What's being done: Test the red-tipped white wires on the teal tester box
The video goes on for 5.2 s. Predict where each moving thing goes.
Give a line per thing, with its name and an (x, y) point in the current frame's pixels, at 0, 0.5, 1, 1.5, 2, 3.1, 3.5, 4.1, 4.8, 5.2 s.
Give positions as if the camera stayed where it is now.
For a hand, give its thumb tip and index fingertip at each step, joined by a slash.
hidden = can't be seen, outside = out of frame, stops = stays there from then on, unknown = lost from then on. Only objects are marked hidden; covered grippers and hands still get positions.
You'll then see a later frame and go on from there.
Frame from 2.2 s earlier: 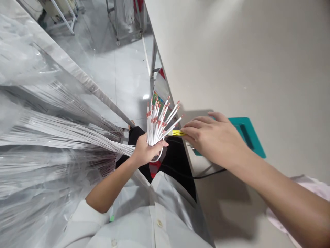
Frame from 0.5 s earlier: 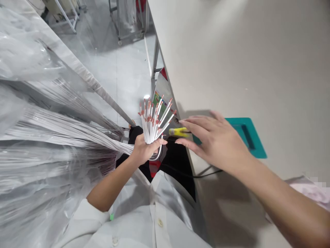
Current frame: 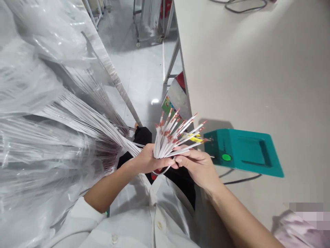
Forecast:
bundle of red-tipped white wires: (168, 140) (165, 135) (160, 135) (156, 136) (164, 139) (171, 142) (157, 137) (160, 141) stops
left hand: (176, 162)/(179, 158) (174, 151)/(174, 146) (173, 147)/(172, 151) (169, 145)/(168, 145) (170, 147)/(171, 145) (174, 157)/(175, 152) (171, 154)/(169, 160) (172, 152)/(171, 160) (170, 152)/(168, 159) (168, 155)/(167, 157)
right hand: (176, 158)/(175, 154) (191, 149)/(186, 142) (182, 147)/(181, 154) (172, 151)/(168, 153) (179, 149)/(176, 145) (175, 157)/(172, 156) (175, 154)/(171, 156) (177, 152)/(171, 152) (175, 154)/(169, 151) (173, 153)/(171, 158)

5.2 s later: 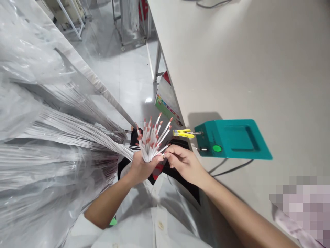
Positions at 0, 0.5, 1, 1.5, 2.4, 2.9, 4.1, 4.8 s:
bundle of red-tipped white wires: (151, 144) (148, 141) (157, 137) (157, 125) (162, 125) (152, 131) (135, 132) (156, 139)
left hand: (162, 156)/(161, 158) (162, 153)/(161, 157) (166, 150)/(166, 146) (171, 136)/(168, 127) (174, 138)/(171, 130) (167, 147)/(167, 134) (152, 137)/(152, 141) (164, 148)/(164, 149)
right hand: (165, 154)/(164, 159) (169, 147)/(162, 148) (182, 146)/(181, 141) (190, 132)/(191, 133) (185, 138)/(184, 124) (172, 147)/(167, 142) (174, 143)/(174, 149) (171, 147)/(166, 146)

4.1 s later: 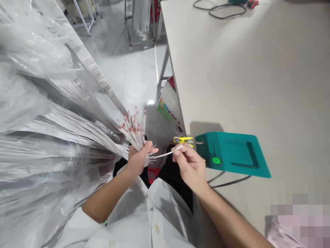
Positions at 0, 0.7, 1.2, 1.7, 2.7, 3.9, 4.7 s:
bundle of red-tipped white wires: (136, 135) (156, 144) (152, 143) (157, 145) (148, 143) (151, 145) (147, 144)
left hand: (152, 141)/(152, 146) (164, 154)/(163, 154) (163, 153)/(162, 158) (164, 158)/(162, 158) unknown
right hand: (174, 150)/(174, 157) (170, 154)/(166, 152) (167, 152)/(166, 155) (167, 158)/(163, 156) (165, 156)/(163, 154) (167, 156)/(163, 156) (167, 156)/(162, 157)

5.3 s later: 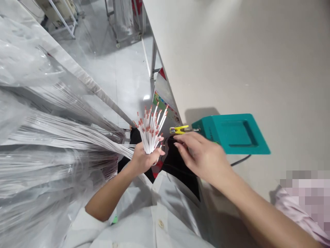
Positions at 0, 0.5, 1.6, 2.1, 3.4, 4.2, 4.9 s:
bundle of red-tipped white wires: (151, 136) (154, 123) (162, 123) (158, 125) (161, 122) stops
left hand: (162, 151)/(162, 141) (169, 134)/(167, 127) (171, 136)/(168, 127) (169, 138)/(166, 131) (170, 135)/(169, 128) stops
right hand: (177, 143)/(173, 140) (186, 130)/(187, 131) (183, 136)/(181, 123) (179, 134)/(176, 126) (186, 132)/(186, 132) (188, 130)/(189, 135) (187, 134)/(188, 131)

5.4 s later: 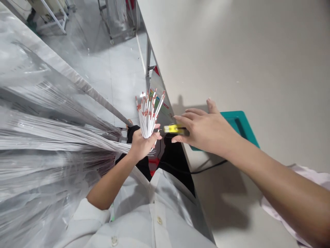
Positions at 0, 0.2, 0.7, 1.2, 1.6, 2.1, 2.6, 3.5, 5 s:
bundle of red-tipped white wires: (148, 121) (139, 127) (141, 139) (142, 136) (148, 137) (131, 135) (142, 136) (136, 137) (139, 142)
left hand: (160, 133)/(159, 125) (156, 139)/(155, 132) (153, 157)/(153, 145) (153, 149)/(152, 143) (158, 151)/(155, 144) (146, 144)/(147, 143) (151, 146)/(151, 145) (151, 147)/(152, 149) (153, 152)/(154, 158)
right hand: (173, 135)/(174, 122) (170, 142)/(164, 134) (152, 153)/(152, 154) (163, 144)/(156, 138) (152, 149)/(150, 152) (155, 146)/(154, 151) (152, 149)/(150, 152) (154, 144)/(154, 148) (157, 152)/(152, 151)

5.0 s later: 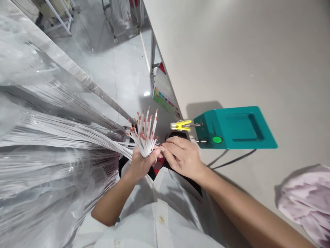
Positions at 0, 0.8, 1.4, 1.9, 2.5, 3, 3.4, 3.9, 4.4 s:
bundle of red-tipped white wires: (145, 139) (148, 132) (147, 130) (150, 131) (156, 119) (162, 118) (163, 118) (157, 119) (162, 126)
right hand: (164, 149)/(158, 148) (163, 144)/(163, 142) (162, 146)/(161, 136) (169, 144)/(174, 145) (189, 126)/(183, 123) (188, 122)/(192, 128) (187, 129)/(183, 118) (182, 130)/(182, 115) (170, 135)/(169, 135)

